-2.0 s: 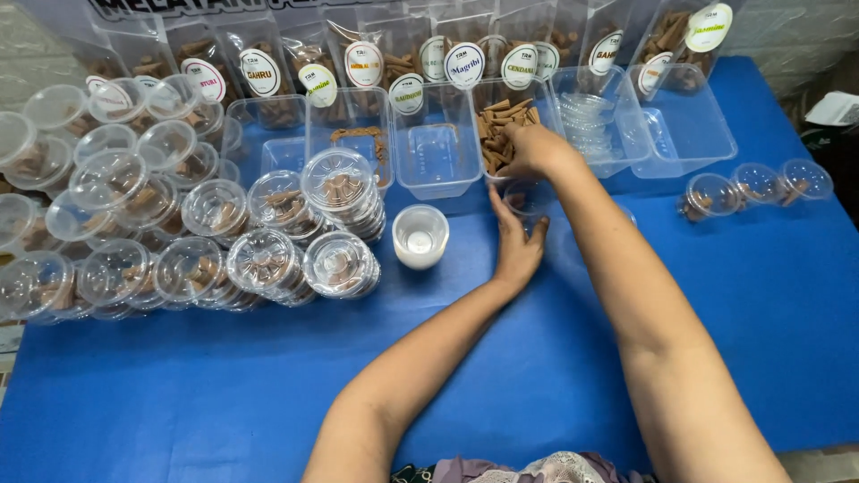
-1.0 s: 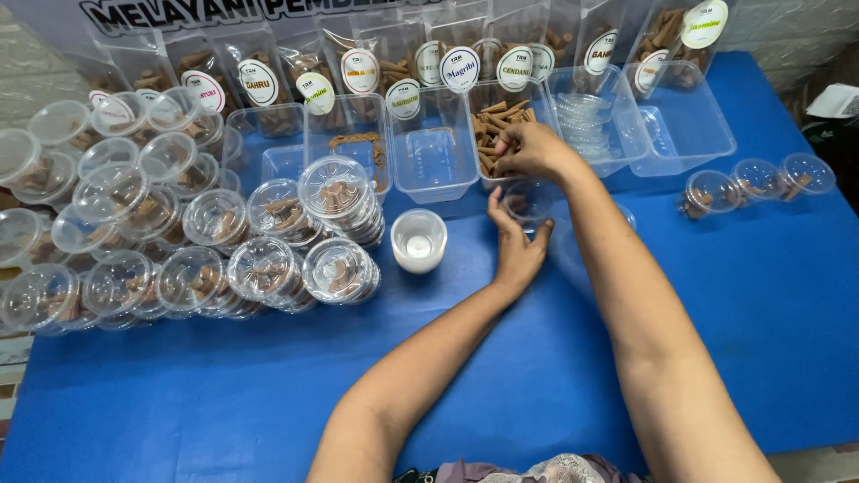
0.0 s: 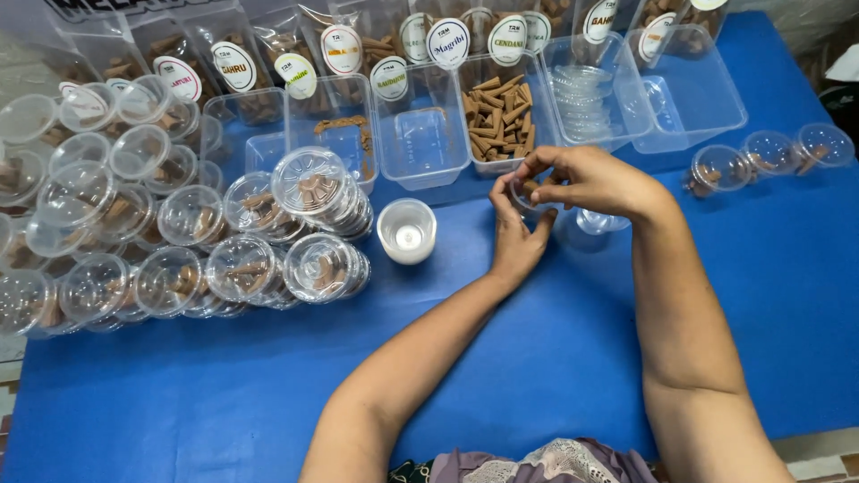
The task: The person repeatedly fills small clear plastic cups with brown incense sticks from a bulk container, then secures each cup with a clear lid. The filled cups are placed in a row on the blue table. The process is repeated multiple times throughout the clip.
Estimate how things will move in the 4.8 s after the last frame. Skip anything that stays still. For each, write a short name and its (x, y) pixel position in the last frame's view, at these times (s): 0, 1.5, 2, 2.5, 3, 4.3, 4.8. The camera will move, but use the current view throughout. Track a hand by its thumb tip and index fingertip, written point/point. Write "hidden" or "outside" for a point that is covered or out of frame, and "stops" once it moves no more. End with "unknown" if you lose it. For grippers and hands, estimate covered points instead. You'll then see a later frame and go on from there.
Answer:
small clear plastic cup: (534, 193) (543, 195) (548, 197) (542, 198) (542, 199) (544, 207) (542, 213)
handful of brown incense cones: (532, 186) (542, 195) (546, 197) (542, 198) (542, 199) (544, 207) (542, 212)
round clear plastic lid: hidden hidden hidden hidden (584, 156) (544, 200) (542, 208)
left hand: (554, 208)/(511, 173) (565, 211)/(528, 172) (566, 213)/(530, 171) (563, 215)/(526, 173) (561, 214)/(528, 168) (534, 199)/(536, 180) (527, 193)/(537, 184)
right hand: (534, 198)/(523, 182) (586, 132)/(574, 122) (619, 74)/(598, 71) (600, 76)/(597, 71) (608, 156)/(606, 144) (565, 194)/(565, 181) (558, 197)/(563, 191)

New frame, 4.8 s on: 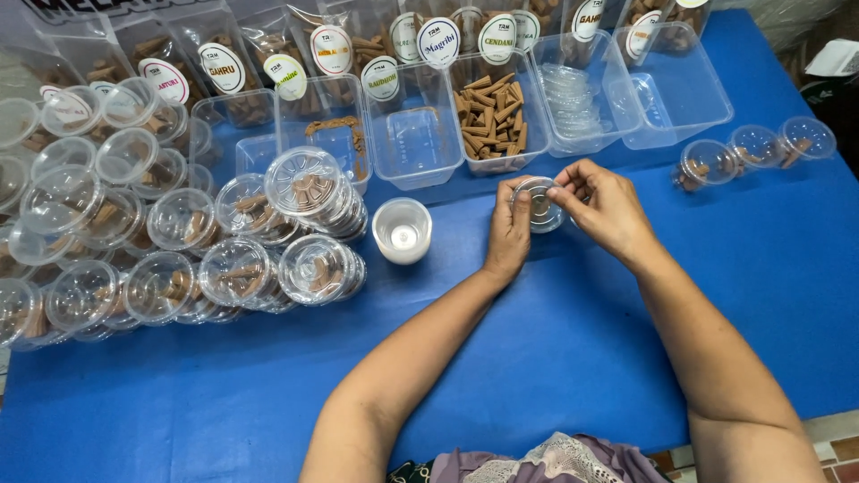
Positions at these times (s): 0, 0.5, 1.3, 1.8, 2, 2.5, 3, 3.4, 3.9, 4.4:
small clear plastic cup: (538, 209) (540, 213) (525, 230) (534, 249) (538, 250) (538, 249) (541, 232) (532, 248) stops
handful of brown incense cones: (538, 208) (540, 212) (525, 227) (530, 246) (529, 248) (529, 246) (532, 231) (529, 244) hidden hidden
round clear plastic lid: (538, 204) (540, 209) (525, 224) (534, 245) (539, 246) (540, 245) (545, 228) (533, 243) (538, 242) (540, 243)
left hand: (523, 190)/(532, 181) (528, 187)/(535, 188) (500, 209)/(515, 198) (536, 246)/(541, 217) (538, 248)/(541, 224) (539, 244)/(539, 226) (535, 235)/(532, 208) (524, 226)/(538, 210) (528, 233)/(528, 225) (532, 237)/(532, 228)
right hand: (554, 193)/(558, 187) (556, 185)/(554, 190) (549, 228)/(549, 212) (558, 238)/(559, 221) (557, 240)/(563, 227) (555, 237)/(558, 225) (565, 229)/(573, 215) (559, 237)/(554, 221) (554, 239)/(555, 220) (554, 238)/(563, 219)

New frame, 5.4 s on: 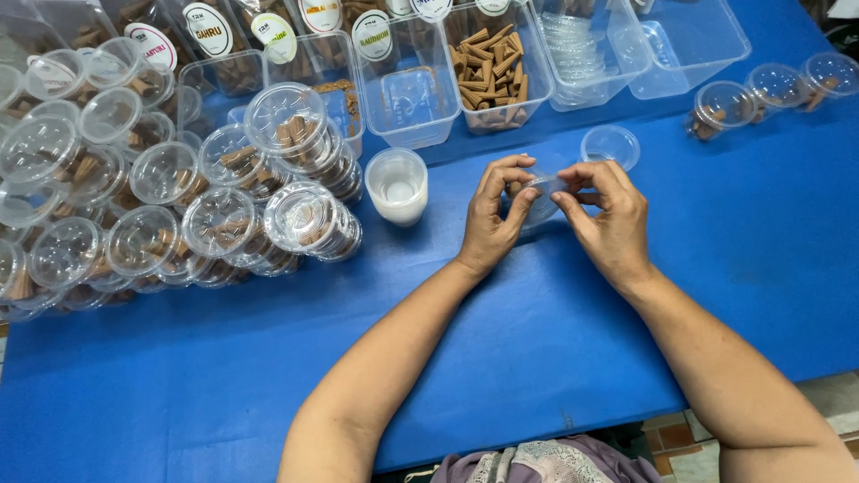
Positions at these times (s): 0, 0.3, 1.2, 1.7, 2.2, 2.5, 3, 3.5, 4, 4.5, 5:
handful of brown incense cones: hidden hidden (533, 203) (535, 199) (533, 185) (532, 201) (533, 206) (535, 210) hidden hidden hidden
left hand: (534, 189)/(531, 182) (536, 188)/(532, 177) (521, 180)/(526, 174) (519, 180)/(530, 160) (511, 179)/(519, 160) (513, 174)/(533, 170) (525, 184)/(545, 180) (522, 183)/(538, 180) (520, 183)/(534, 170) (527, 186)/(541, 169) (531, 188)/(546, 173)

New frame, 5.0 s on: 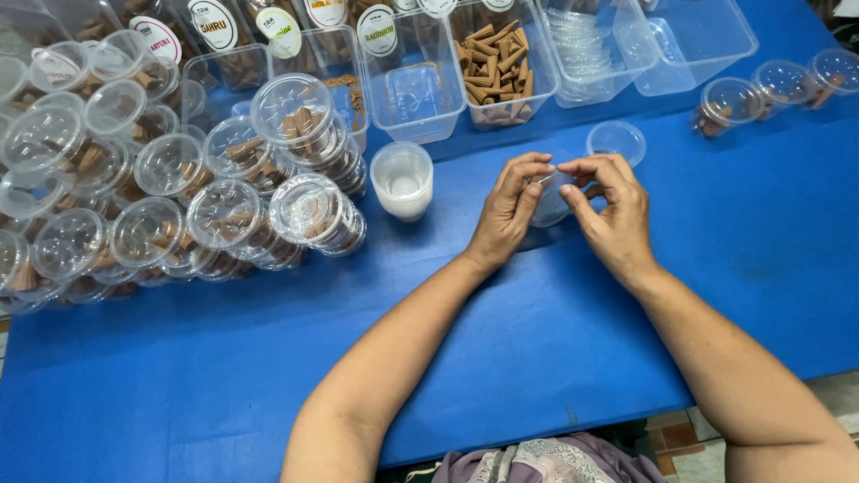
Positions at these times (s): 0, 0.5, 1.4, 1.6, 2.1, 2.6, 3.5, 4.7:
small clear plastic cup: (548, 199) (548, 200) (549, 201) (549, 201) (534, 196) (545, 184) (558, 177) outside
handful of brown incense cones: hidden hidden hidden hidden (533, 189) (541, 175) (558, 180) hidden
round clear plastic lid: (549, 195) (549, 196) (550, 197) (550, 197) (534, 191) (545, 178) (562, 170) outside
left hand: (537, 184)/(552, 169) (539, 183)/(549, 171) (539, 183)/(550, 173) (539, 183)/(550, 173) (511, 169)/(523, 164) (519, 171)/(535, 152) (563, 199)/(548, 143) (841, 112)/(853, 25)
right hand: (563, 184)/(563, 165) (557, 185)/(564, 171) (561, 185)/(570, 172) (561, 186)/(570, 173) (558, 186)/(554, 174) (575, 173)/(573, 164) (580, 172)/(586, 154) outside

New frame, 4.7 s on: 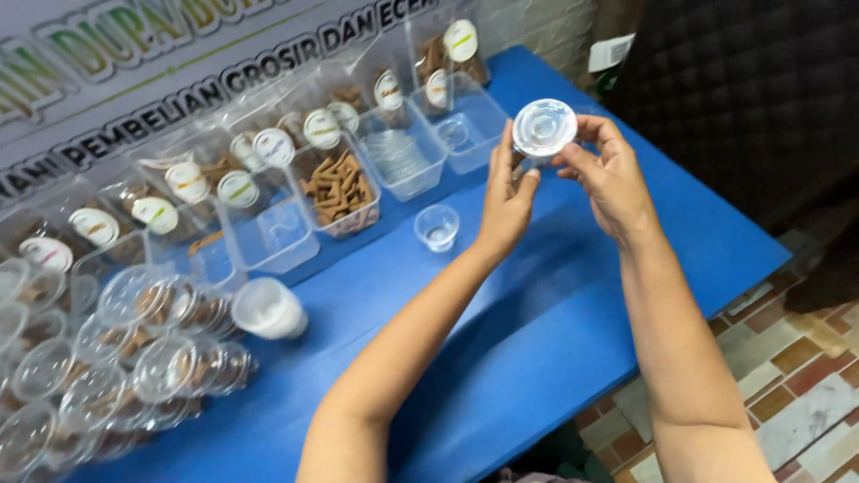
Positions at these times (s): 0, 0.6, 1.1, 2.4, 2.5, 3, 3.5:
small clear plastic cup: (542, 137) (595, 108) (591, 110) (588, 121) stops
round clear plastic lid: (545, 127) (602, 98) (598, 99) (591, 111) (591, 111) (591, 111) hidden
left hand: (536, 171)/(510, 121) (589, 133)/(569, 92) (588, 132)/(564, 99) (576, 217)/(570, 160) (523, 242)/(512, 196) (368, 305)/(356, 283) (368, 305)/(363, 281)
right hand: (564, 144)/(570, 120) (610, 124)/(615, 100) (602, 134)/(613, 97) (614, 152)/(639, 102) (622, 149)/(644, 102) (405, 249)/(387, 242) (436, 227)/(439, 222)

